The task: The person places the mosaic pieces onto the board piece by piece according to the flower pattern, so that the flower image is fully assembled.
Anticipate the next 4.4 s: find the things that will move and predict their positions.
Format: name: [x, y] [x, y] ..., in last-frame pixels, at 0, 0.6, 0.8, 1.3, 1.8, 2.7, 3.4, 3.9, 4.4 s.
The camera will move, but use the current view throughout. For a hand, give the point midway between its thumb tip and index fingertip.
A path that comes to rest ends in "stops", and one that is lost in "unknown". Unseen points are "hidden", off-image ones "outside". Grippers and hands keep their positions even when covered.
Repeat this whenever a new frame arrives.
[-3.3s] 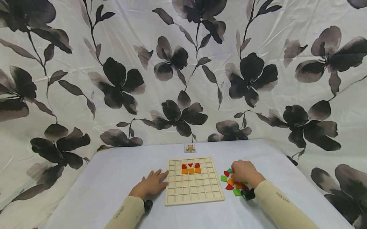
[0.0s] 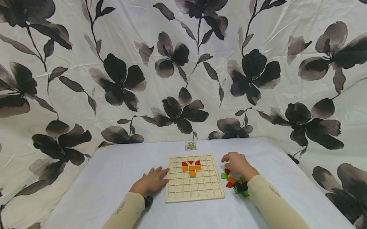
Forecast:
teal quarter-circle tile: [231, 168] [231, 168] [230, 168] [226, 166] [215, 167] [200, 174] stops
right hand: [217, 164] [225, 168] [225, 168] [222, 165] [209, 165] [193, 169] [192, 171] [194, 169] [213, 162]

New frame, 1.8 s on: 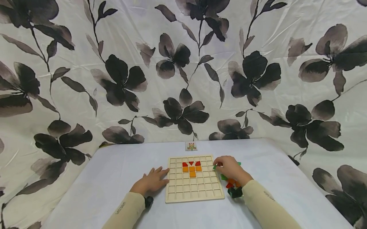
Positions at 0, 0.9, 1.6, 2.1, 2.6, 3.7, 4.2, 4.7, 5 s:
teal quarter-circle tile: [215, 167] [200, 174] stops
teal quarter-circle tile: [239, 163] [239, 163] [239, 163] [239, 163] hidden [237, 164] [228, 161] [209, 162] [197, 164]
right hand: [209, 166] [193, 170] [193, 171] [194, 170] [213, 163] [231, 165] [222, 161] [201, 160] [192, 164]

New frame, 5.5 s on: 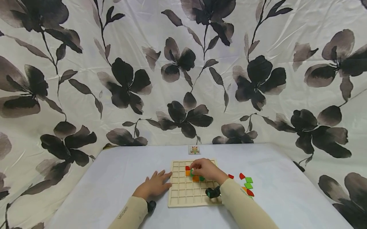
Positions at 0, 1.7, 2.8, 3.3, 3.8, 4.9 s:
light green square tile: hidden hidden [227, 181] [226, 179] [213, 178] [196, 185]
right hand: [186, 170] [188, 174] [221, 180] [220, 179] [206, 177] [190, 185]

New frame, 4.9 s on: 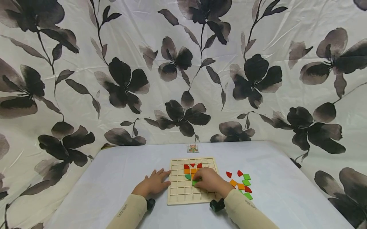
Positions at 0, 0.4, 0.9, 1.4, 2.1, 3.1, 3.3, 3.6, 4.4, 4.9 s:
red quarter-circle tile: [229, 174] [229, 174] [229, 174] [229, 174] [225, 168] [203, 179] [202, 180] stops
right hand: [188, 183] [189, 183] [205, 173] [222, 170] [217, 170] [197, 175] [197, 177] [197, 179] [200, 177] [222, 168]

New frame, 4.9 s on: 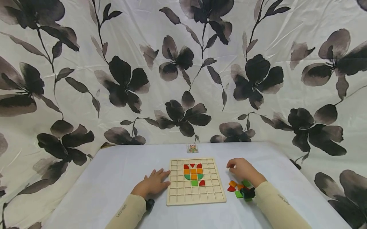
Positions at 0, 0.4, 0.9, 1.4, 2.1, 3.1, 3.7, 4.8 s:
red quarter-circle tile: [239, 174] [239, 175] [235, 172] [226, 171] [204, 171] [188, 181] stops
right hand: [222, 169] [231, 170] [228, 172] [220, 170] [197, 172] [183, 179] [182, 181] [208, 173]

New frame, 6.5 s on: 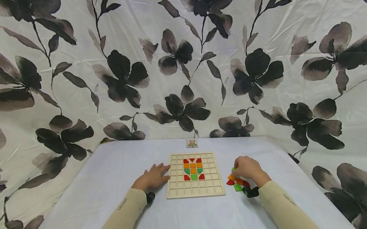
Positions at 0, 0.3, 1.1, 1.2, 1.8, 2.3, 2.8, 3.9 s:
light green square tile: [234, 170] [220, 170] [208, 177] stops
light green square tile: [245, 171] [245, 171] [245, 171] [245, 171] [245, 171] [245, 170] [245, 170] [225, 168]
right hand: [229, 172] [213, 171] [202, 177] [202, 176] [205, 174] [224, 170] [237, 170] [218, 168]

